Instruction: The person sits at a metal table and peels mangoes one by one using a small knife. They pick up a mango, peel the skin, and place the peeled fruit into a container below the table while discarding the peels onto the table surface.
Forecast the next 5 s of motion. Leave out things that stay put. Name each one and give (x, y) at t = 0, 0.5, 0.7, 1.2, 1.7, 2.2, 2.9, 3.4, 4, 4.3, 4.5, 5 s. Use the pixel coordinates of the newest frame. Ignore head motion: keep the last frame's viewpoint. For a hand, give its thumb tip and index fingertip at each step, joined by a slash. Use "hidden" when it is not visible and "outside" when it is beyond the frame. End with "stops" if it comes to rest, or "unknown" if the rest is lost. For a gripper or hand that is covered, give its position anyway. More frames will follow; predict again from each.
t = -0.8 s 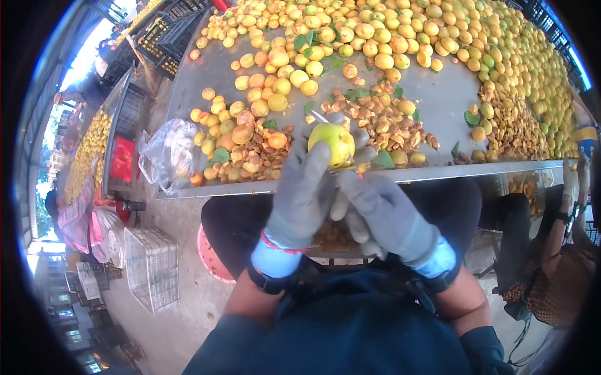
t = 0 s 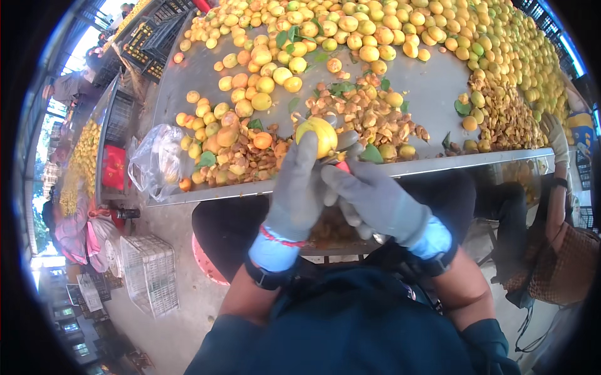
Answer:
yellow fruit: (316, 138) (327, 146) (328, 151) (330, 147) (321, 154) (329, 153) (308, 131) (354, 159) (347, 145) (326, 147) (288, 139) (312, 168)
red-handled curved knife: (343, 169) (352, 175) (344, 179) (360, 181) (351, 181) (343, 179) (363, 171) (361, 159) (359, 141) (358, 134) (368, 137) (426, 132)
left hand: (303, 132)/(334, 125) (318, 141)/(343, 127) (313, 129)/(335, 125) (317, 138)/(341, 128) (308, 139)/(330, 135) (322, 136)/(340, 140) (312, 129)/(320, 117) (368, 185)/(342, 132) (365, 156)/(342, 118) (319, 130)/(313, 111) (261, 130)/(299, 112) (286, 149)/(324, 144)
right hand: (326, 169)/(335, 197) (338, 177)/(342, 211) (331, 177)/(332, 204) (351, 183)/(347, 220) (341, 181)/(345, 218) (329, 187)/(340, 193) (348, 174)/(353, 191) (376, 136)/(357, 129) (350, 154)/(355, 119) (329, 169)/(335, 130) (358, 145)/(332, 147) (390, 108)/(368, 124)

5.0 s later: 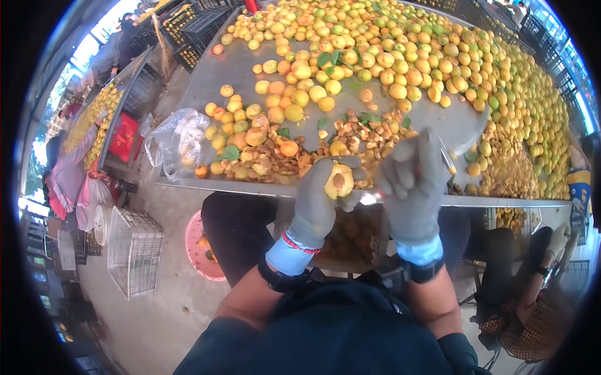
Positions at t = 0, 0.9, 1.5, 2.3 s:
red-handled curved knife: (441, 167) (424, 139) (417, 133) (429, 162)
left hand: (322, 159)/(352, 163) (332, 155)/(347, 167) (345, 148)/(355, 163) (335, 166)/(348, 158)
right hand: (418, 144)/(399, 152) (387, 123)/(373, 121) (401, 112)/(385, 136) (418, 148)/(401, 161)

